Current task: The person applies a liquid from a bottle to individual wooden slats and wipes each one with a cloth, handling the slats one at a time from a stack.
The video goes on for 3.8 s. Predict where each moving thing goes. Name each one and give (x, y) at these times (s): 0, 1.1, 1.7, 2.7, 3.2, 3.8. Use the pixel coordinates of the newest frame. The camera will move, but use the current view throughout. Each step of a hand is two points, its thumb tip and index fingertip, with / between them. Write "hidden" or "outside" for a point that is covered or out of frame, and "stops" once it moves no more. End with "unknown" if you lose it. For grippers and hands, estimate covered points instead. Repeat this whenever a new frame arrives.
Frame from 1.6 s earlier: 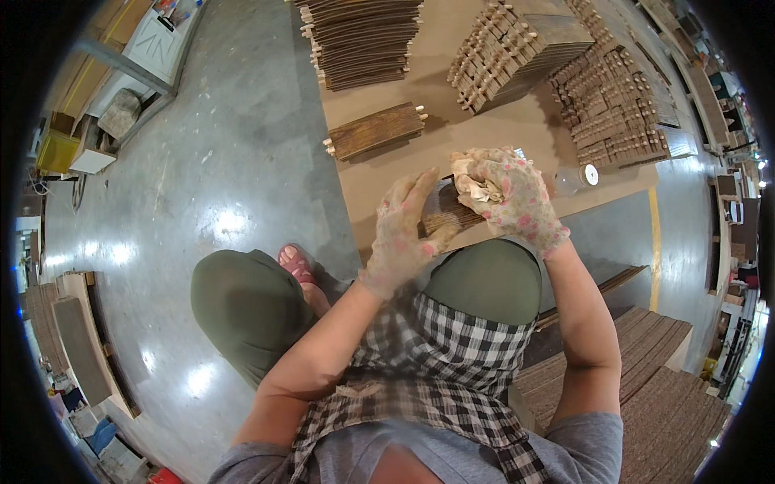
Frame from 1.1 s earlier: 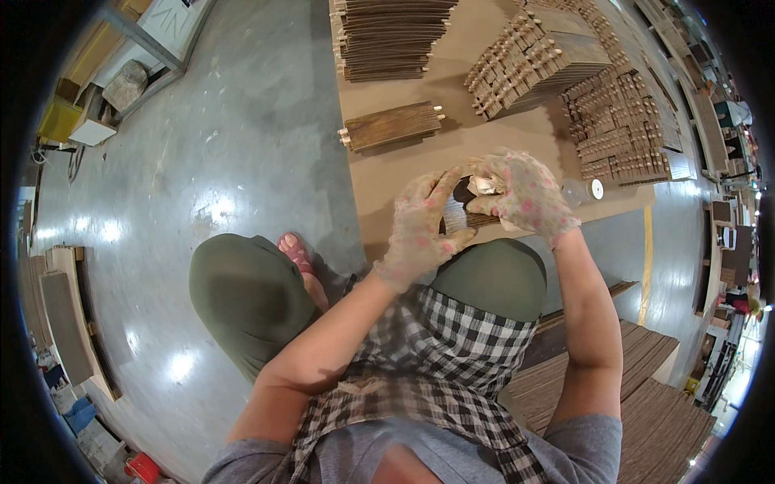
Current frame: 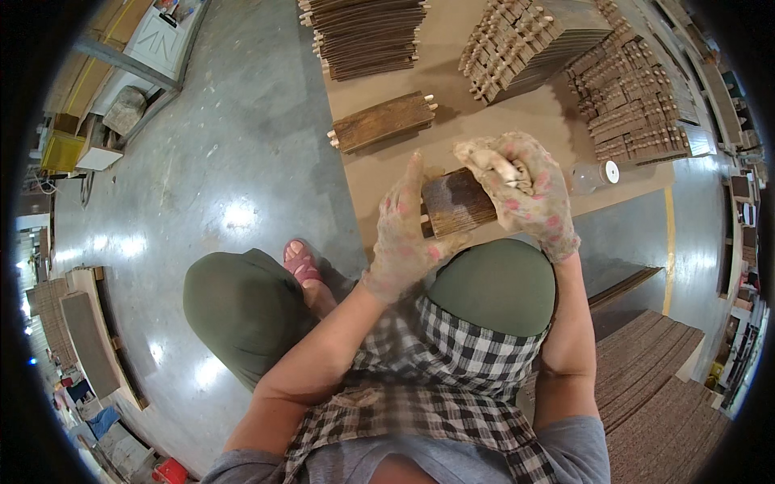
stained beige cloth: (494, 165) (447, 193) (487, 155) (594, 226) (554, 196) (557, 200)
brown wooden slat with dowels: (472, 197) (485, 187) (474, 194) (477, 144) (462, 145) (487, 172)
left hand: (468, 236)/(415, 157) (473, 224)/(412, 146) (473, 229)/(407, 144) (493, 179)/(508, 89) (419, 122)/(428, 111) (482, 208)/(478, 153)
right hand: (489, 183)/(493, 161) (454, 232)/(439, 215) (489, 180)/(481, 170) (607, 237)/(617, 219) (535, 209)/(567, 162) (546, 198)/(536, 167)

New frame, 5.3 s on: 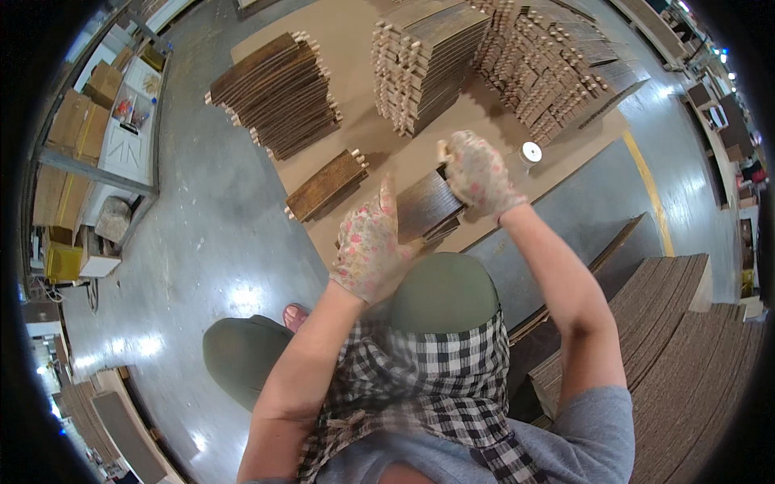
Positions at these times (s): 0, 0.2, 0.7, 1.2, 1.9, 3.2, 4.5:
stained beige cloth: (451, 162) (422, 176) (417, 203) (400, 206) (393, 206) (403, 155) (502, 225)
brown wooden slat with dowels: (419, 207) (417, 208) (423, 217) (407, 221) (405, 224) (388, 159) (325, 183)
left hand: (412, 248)/(379, 176) (417, 240)/(373, 173) (411, 246)/(374, 173) (400, 258)/(354, 182) (412, 257)/(355, 185) (357, 152)/(401, 147) (331, 213)/(312, 164)
right hand: (450, 160)/(449, 152) (423, 181)/(417, 171) (417, 199)/(428, 192) (406, 210)/(413, 203) (387, 212)/(393, 199) (389, 182)/(370, 158) (517, 210)/(513, 196)

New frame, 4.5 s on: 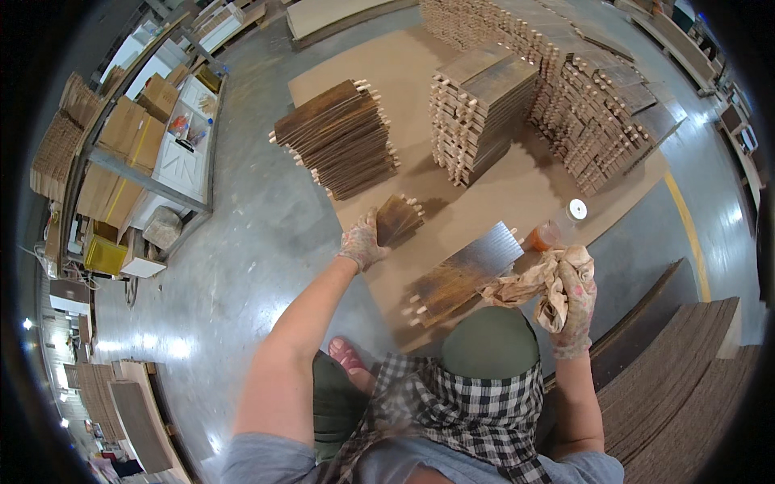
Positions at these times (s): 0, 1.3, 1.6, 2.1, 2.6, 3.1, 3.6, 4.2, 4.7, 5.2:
stained beige cloth: (547, 281) (537, 293) (543, 295) (533, 294) (528, 246) (534, 281) (507, 236) (500, 237) (524, 223) (471, 257)
right hand: (563, 268)/(560, 254) (557, 276)/(553, 253) (557, 279)/(559, 257) (555, 275)/(552, 250) (555, 275)/(553, 258) (558, 272)/(554, 244) (519, 219)/(509, 191) (495, 249)/(486, 219) (512, 229)/(506, 212) (461, 267)/(454, 256)

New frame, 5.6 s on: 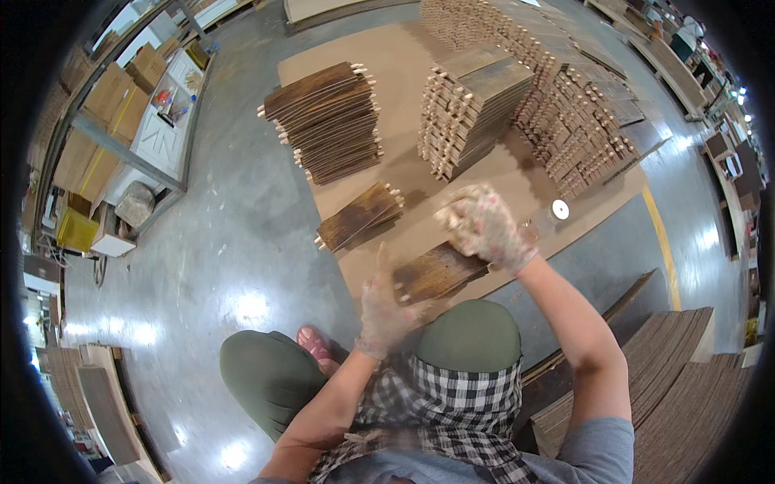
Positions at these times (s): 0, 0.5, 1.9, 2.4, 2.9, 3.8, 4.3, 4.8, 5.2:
stained beige cloth: (463, 221) (500, 223) (471, 222) (419, 261) (503, 218) (525, 260) (426, 267) (429, 277) (421, 276)
brown wooden slat with dowels: (441, 267) (435, 260) (446, 262) (446, 250) (410, 239) (360, 210) stops
left hand: (437, 300)/(384, 242) (409, 292)/(389, 242) (445, 293)/(415, 246) (435, 287)/(388, 235) (408, 275)/(361, 223) (359, 240)/(342, 187) (423, 299)/(382, 252) (430, 300)/(377, 250) (436, 288)/(383, 243)
right hand: (441, 240)/(434, 232) (489, 226)/(493, 205) (464, 224)/(462, 198) (428, 281)/(416, 245) (496, 223)/(508, 192) (522, 257)/(523, 241) (430, 281)/(412, 251) (439, 293)/(413, 268) (426, 292)/(402, 267)

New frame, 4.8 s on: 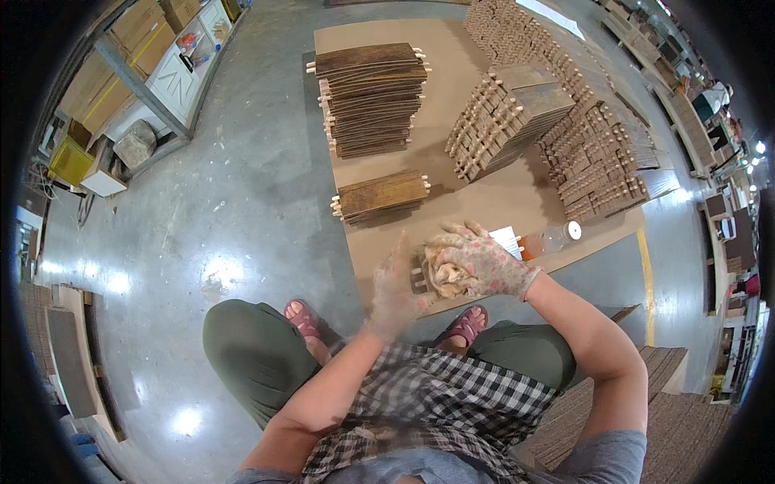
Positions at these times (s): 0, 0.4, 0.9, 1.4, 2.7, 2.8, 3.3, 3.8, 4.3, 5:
stained beige cloth: (447, 270) (439, 267) (441, 274) (512, 232) (436, 348) (419, 359) (497, 307) (519, 219) (526, 248) (522, 271)
golden-brown wooden slat with dowels: (466, 259) (466, 256) (469, 257) (462, 257) (459, 257) (456, 257) (457, 259) (453, 264) (455, 265) (392, 184)
left hand: (442, 292)/(401, 233) (452, 281)/(411, 227) (441, 281)/(410, 229) (432, 287)/(409, 227) (423, 295)/(430, 250) (424, 294)/(425, 246) (427, 295)/(405, 234) (419, 292)/(400, 230) (430, 304)/(408, 240) (370, 208)/(386, 154)
right hand: (453, 287)/(433, 258) (440, 283)/(422, 255) (437, 277)/(442, 252) (497, 233)/(504, 218) (426, 347)/(436, 340) (411, 355)/(415, 348) (491, 302)/(503, 279) (511, 224)/(516, 203) (525, 246)/(530, 229) (525, 274)/(535, 256)

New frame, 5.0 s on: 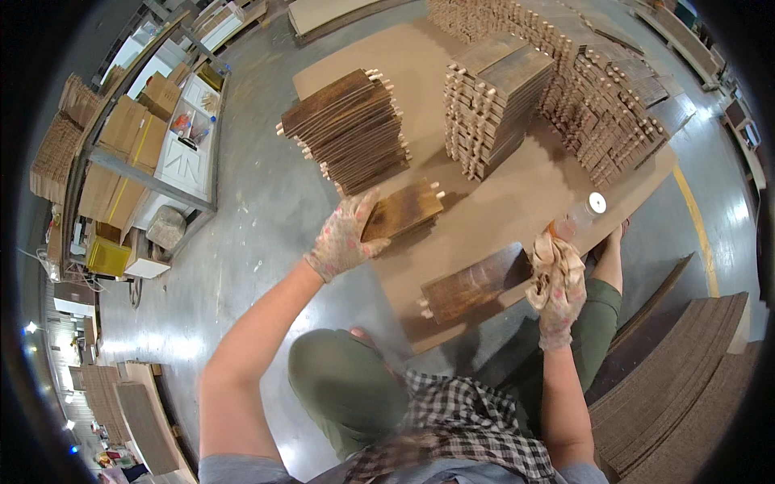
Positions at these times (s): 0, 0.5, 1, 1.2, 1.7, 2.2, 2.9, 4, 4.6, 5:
stained beige cloth: (550, 266) (553, 257) (557, 260) (478, 274) (504, 247) (445, 272) (521, 250) (532, 273) (525, 274) (550, 281)
dark brown wooden slat with dowels: (477, 282) (477, 282) (477, 282) (467, 287) (466, 284) (478, 277) (469, 281) (475, 300) (471, 302) (465, 278)
left hand: (381, 242)/(377, 188) (392, 250)/(377, 195) (454, 321)/(403, 266) (463, 316)/(416, 266) (456, 310)/(411, 263) (436, 310)/(406, 261) (439, 315)/(435, 276) (429, 302)/(451, 295) (433, 304)/(452, 296) (456, 316)/(437, 275)
right hand: (554, 268)/(561, 246) (564, 257)/(568, 238) (554, 266)/(568, 237) (481, 288)/(488, 258) (484, 260)/(485, 249) (476, 259)/(464, 248) (521, 262)/(517, 238) (501, 275)/(515, 267) (494, 283)/(507, 280) (554, 248)/(559, 243)

